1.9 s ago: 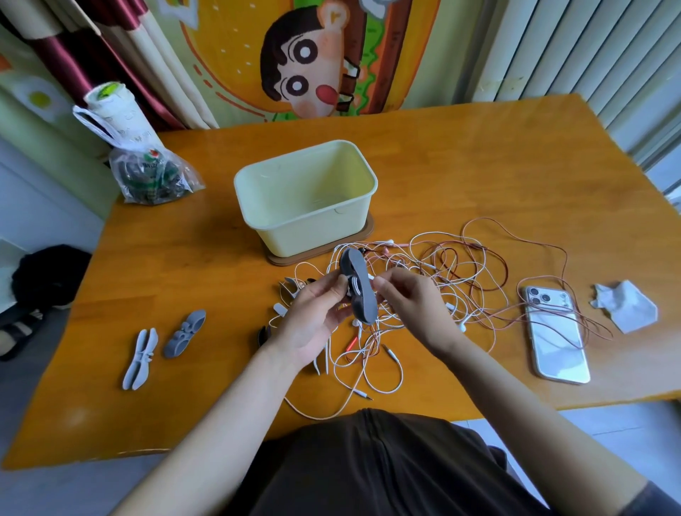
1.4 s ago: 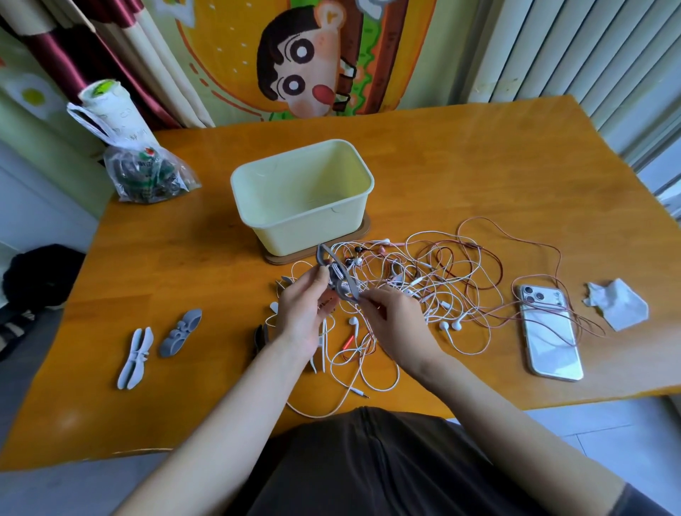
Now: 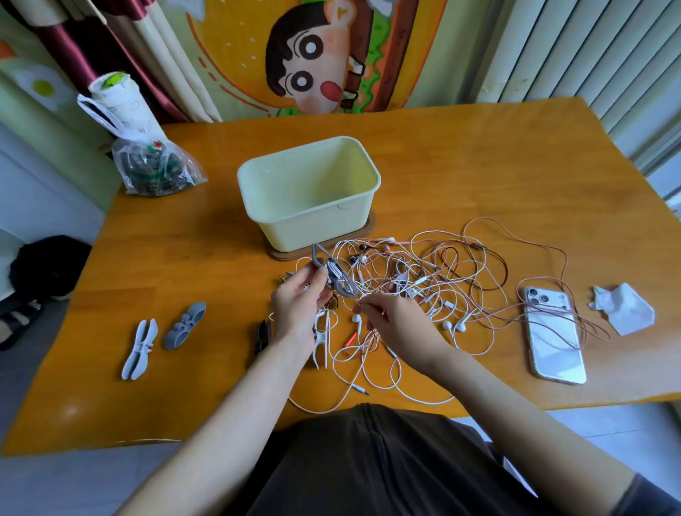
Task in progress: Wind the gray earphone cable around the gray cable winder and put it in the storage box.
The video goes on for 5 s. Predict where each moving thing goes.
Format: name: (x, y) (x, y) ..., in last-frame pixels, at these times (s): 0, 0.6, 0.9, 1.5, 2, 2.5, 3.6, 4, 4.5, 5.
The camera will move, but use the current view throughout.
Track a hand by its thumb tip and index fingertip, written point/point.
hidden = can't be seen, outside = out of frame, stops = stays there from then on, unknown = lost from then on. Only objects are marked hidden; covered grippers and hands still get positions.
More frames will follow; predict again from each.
gray cable winder with earphone cable: (336, 273) (347, 298) (361, 310) (357, 320) (358, 284) (338, 293) (358, 288) (347, 278) (356, 311) (369, 295)
left hand: (323, 270)/(326, 260) (340, 300)/(344, 278) (350, 312)/(362, 290) (353, 317)/(361, 295) (351, 283)/(353, 264) (333, 292)/(330, 271) (348, 291)/(353, 275) (337, 278)/(340, 266) (349, 306)/(355, 283) (363, 298)/(369, 275)
right hand: (365, 302)/(354, 310) (366, 290)/(360, 295) (370, 277)/(368, 284) (376, 268)/(372, 276) (376, 296)/(376, 319) (359, 306)/(352, 312) (383, 317)/(382, 333) (379, 307)/(378, 331) (375, 286)/(372, 307) (387, 281)/(387, 311)

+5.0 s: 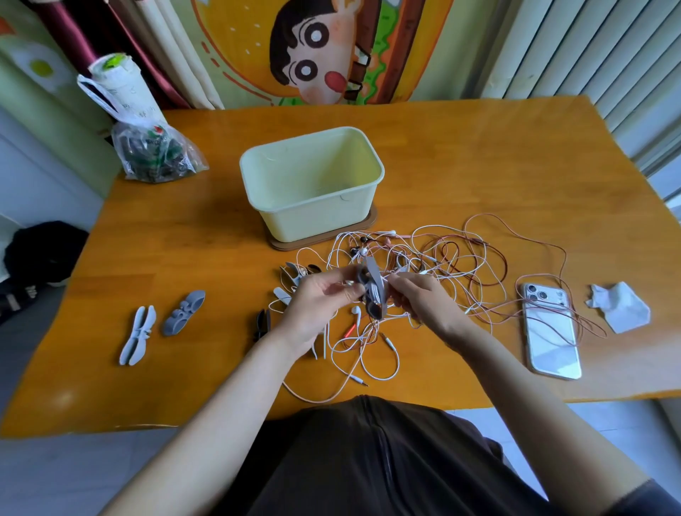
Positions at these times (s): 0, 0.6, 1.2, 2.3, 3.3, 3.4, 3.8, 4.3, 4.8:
gray cable winder with earphone cable: (371, 285) (348, 271) (355, 310) (318, 269) (357, 321) (357, 321) (369, 315) (348, 272) (365, 314)
left hand: (365, 288)/(371, 266) (338, 271)/(344, 261) (349, 306)/(354, 285) (309, 266)/(314, 262) (351, 315)/(360, 291) (353, 315)/(361, 291) (364, 307)/(375, 285) (337, 266)/(341, 252) (360, 308)/(370, 290)
right hand: (389, 273)/(388, 302) (377, 284)/(379, 313) (372, 271)/(374, 291) (361, 295)/(361, 317) (375, 284)/(378, 284) (375, 280)/(378, 281) (381, 276)/(381, 286) (366, 297)/(355, 304) (379, 287)/(370, 289)

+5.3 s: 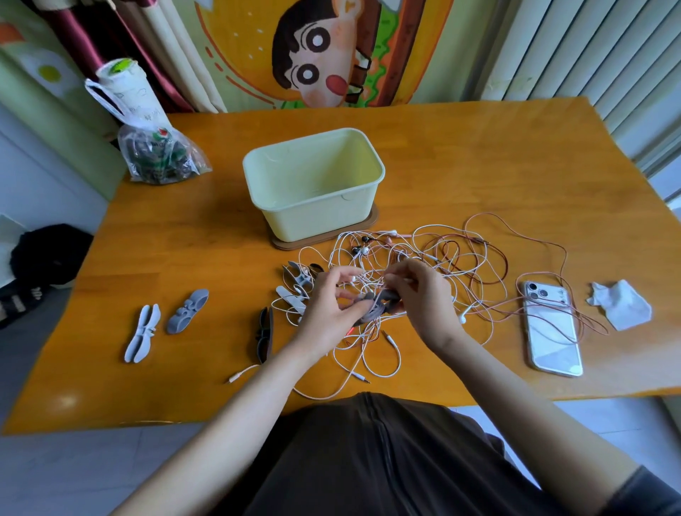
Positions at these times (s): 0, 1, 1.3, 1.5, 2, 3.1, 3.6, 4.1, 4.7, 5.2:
gray cable winder with earphone cable: (378, 306) (370, 313) (362, 302) (367, 299) (370, 281) (364, 285) (362, 298) (371, 303) (363, 280) (368, 286)
left hand: (370, 297)/(364, 268) (360, 313)/(375, 295) (355, 309)/(365, 287) (361, 310)/(370, 286) (369, 296)/(376, 265) (361, 296)/(369, 269) (353, 303)/(362, 282) (368, 305)/(369, 278) (367, 281)/(371, 264) (367, 287)/(372, 266)
right hand: (390, 275)/(386, 277) (385, 274)/(391, 269) (388, 271)/(396, 268) (392, 263)/(397, 263) (383, 269)/(378, 275) (400, 261)/(395, 265) (386, 275)/(384, 275) (390, 273)/(383, 271) (375, 268)/(375, 268) (372, 274)/(372, 273)

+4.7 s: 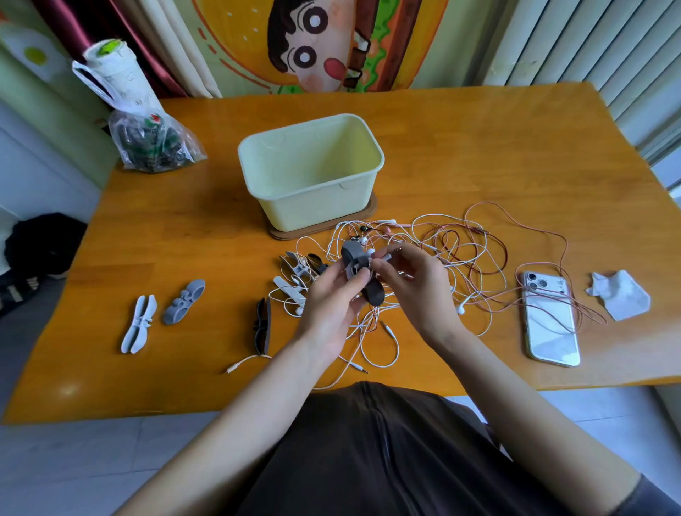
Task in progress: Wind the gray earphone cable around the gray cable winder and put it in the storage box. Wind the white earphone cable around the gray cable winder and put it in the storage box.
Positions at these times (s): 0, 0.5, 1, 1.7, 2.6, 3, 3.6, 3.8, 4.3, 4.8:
gray cable winder with earphone cable: (362, 271) (367, 277) (359, 271) (354, 276) (341, 250) (325, 151) (284, 170) (280, 188) (276, 196) (276, 196)
left hand: (366, 272)/(370, 254) (365, 277)/(370, 257) (357, 273)/(360, 250) (348, 280)/(349, 252) (336, 255)/(330, 241) (273, 210)/(270, 195) (267, 206)/(270, 205) (267, 207)/(270, 206) (261, 212)/(263, 205) (287, 294)/(298, 281)
right hand: (374, 259)/(373, 259) (370, 264)/(370, 264) (371, 263)/(373, 261) (366, 274)/(371, 266) (345, 278)/(352, 263) (337, 177)/(340, 169) (289, 184)/(303, 183) (291, 203)/(298, 194) (288, 161)/(283, 158) (322, 272)/(328, 254)

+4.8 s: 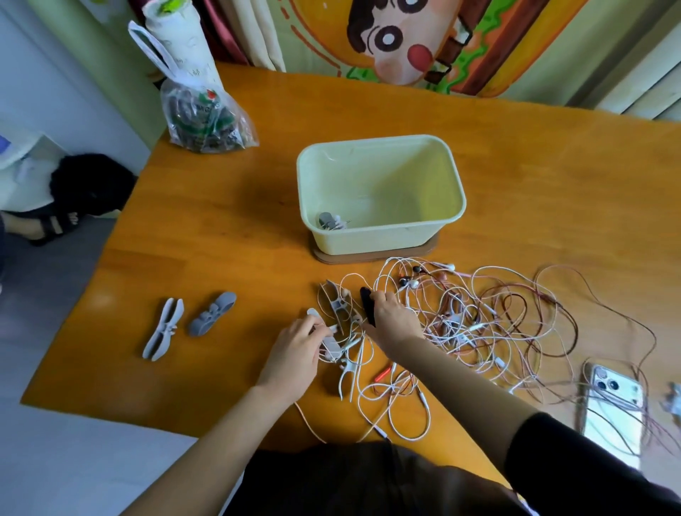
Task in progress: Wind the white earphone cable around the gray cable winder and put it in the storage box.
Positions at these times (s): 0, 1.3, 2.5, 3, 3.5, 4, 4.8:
black cable winder: (368, 305) (293, 311) (277, 349) stops
white earphone cable: (383, 378) (383, 378) (390, 297) (400, 302) (386, 315) (384, 281) (401, 302)
left hand: (321, 336)/(335, 321) (292, 317)/(289, 304) (356, 267)/(361, 289) (395, 320)/(398, 282) (384, 282)/(400, 297) (339, 317)/(341, 303) (413, 332)/(416, 335)
right hand: (363, 314)/(372, 293) (371, 325)/(366, 292) (428, 287)/(426, 287) (408, 300)/(409, 313) (391, 335)/(382, 310) (417, 291)/(415, 288) (409, 300)/(404, 302)

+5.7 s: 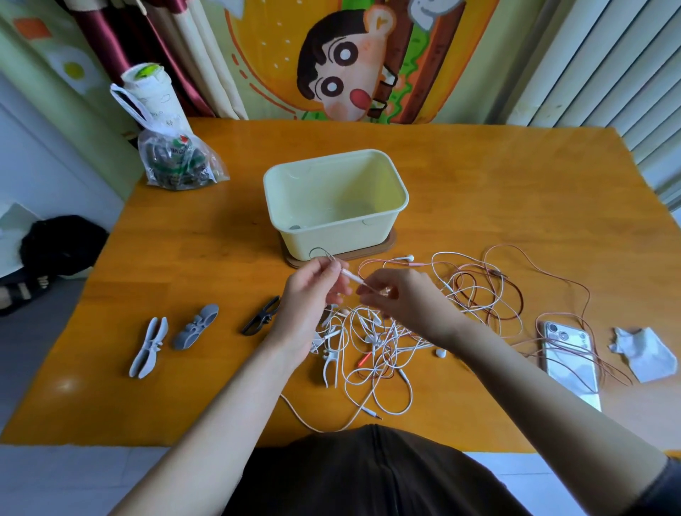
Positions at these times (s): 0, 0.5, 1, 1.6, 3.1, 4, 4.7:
white earphone cable: (351, 277) (347, 273) (346, 292) (339, 267) (338, 256) (328, 269) (349, 266)
left hand: (335, 264)/(349, 267) (342, 277)/(346, 255) (306, 272)/(315, 288) (307, 273)/(305, 273) (343, 282)/(349, 269) (307, 254)/(312, 264) (350, 281)/(338, 275)
right hand: (358, 294)/(358, 293) (360, 283)/(360, 290) (377, 312)/(373, 307) (384, 245)/(380, 251) (371, 249)/(365, 250) (383, 284)/(390, 273) (394, 238)/(393, 244)

